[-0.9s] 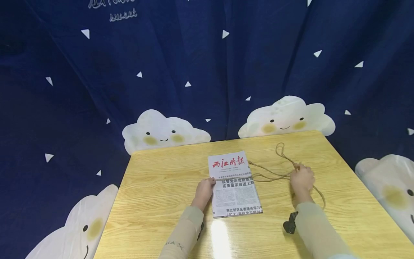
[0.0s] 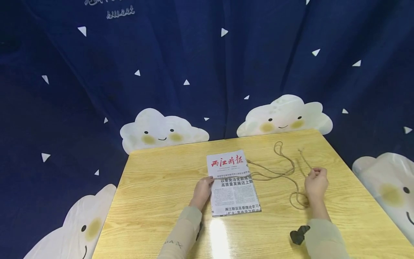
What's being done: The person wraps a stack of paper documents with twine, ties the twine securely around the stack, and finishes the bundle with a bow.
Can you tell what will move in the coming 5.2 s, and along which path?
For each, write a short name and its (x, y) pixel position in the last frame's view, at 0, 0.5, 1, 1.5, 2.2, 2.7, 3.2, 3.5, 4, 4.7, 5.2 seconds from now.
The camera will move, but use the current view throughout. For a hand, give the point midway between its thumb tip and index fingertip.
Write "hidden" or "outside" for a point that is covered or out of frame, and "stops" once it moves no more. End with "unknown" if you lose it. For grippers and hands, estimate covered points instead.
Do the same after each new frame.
long brown twine: (264, 178) (260, 175) (257, 174) (254, 173) (255, 176) (255, 179) stops
right hand: (314, 170) (267, 160) (258, 165) (253, 166) (238, 173) (235, 180) (234, 186) (234, 183) (234, 185) (230, 191) (236, 177)

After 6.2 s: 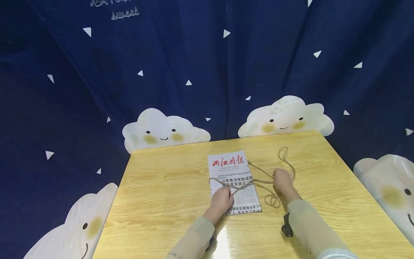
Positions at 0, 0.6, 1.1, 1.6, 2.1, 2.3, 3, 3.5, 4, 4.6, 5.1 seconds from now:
long brown twine: (257, 181) (255, 181) (253, 181) (251, 181) (250, 181) (250, 181) (250, 181) (245, 179) (243, 180) stops
left hand: (232, 196) (207, 194) (191, 193) (176, 191) (202, 181) (213, 183) (214, 183) (196, 183) (185, 180) (196, 175) (215, 183)
right hand: (275, 177) (277, 177) (294, 171) (304, 169) (288, 166) (277, 176) (275, 184) (280, 180) (280, 181) (270, 178) (262, 180)

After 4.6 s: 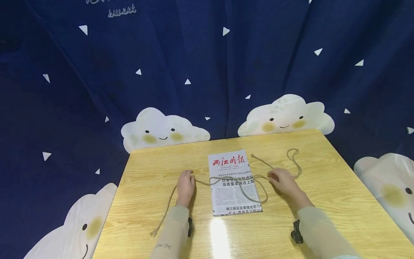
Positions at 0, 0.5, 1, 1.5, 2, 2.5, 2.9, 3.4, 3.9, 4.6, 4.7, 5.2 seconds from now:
long brown twine: (242, 179) (240, 179) (237, 179) (237, 179) (237, 179) (237, 179) (237, 179) (235, 178) (235, 177) (234, 177) (234, 177) (235, 184)
left hand: (196, 175) (215, 183) (201, 180) (189, 181) (194, 176) (215, 176) (213, 180) (203, 180) (205, 182) (225, 198) (228, 201) (232, 211)
right hand: (270, 177) (262, 179) (264, 179) (265, 178) (265, 178) (262, 179) (261, 179) (264, 177) (265, 175) (251, 163) (250, 164) (250, 168)

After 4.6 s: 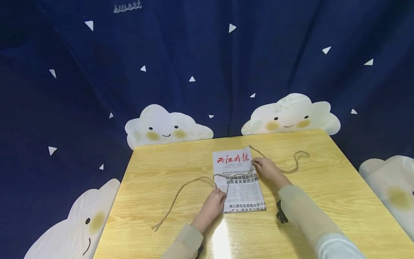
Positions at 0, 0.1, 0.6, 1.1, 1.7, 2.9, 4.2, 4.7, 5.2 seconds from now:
left hand: (227, 196) (230, 199) (234, 209) (225, 200) (213, 181) (209, 180) (203, 184) (205, 181) (203, 179)
right hand: (255, 162) (253, 163) (253, 168) (259, 174) (259, 191) (265, 175) (269, 181) stops

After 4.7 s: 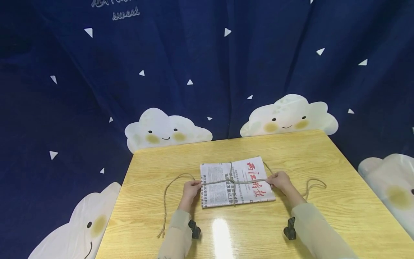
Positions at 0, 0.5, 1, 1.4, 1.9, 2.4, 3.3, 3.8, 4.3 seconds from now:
folded newspaper stack: (236, 181) (236, 181) (234, 171) (233, 167) (235, 186) (236, 186) (236, 185) stops
long brown twine: (232, 181) (232, 180) (231, 171) (230, 166) (230, 186) stops
left hand: (204, 183) (202, 180) (200, 172) (197, 166) (202, 184) (204, 186) (205, 187) (205, 184) (200, 183)
right hand: (269, 182) (269, 180) (269, 170) (269, 165) (268, 177) (267, 180) (266, 183) stops

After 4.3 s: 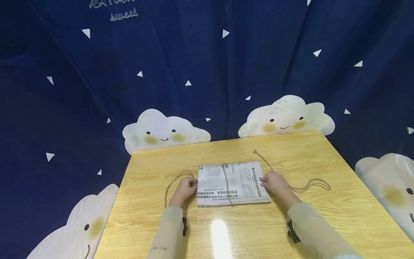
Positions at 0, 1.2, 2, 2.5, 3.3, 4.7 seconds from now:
left hand: (198, 184) (217, 180) (209, 183) (209, 184) stops
right hand: (262, 182) (262, 182) (262, 182) (262, 182) (227, 183) (259, 172)

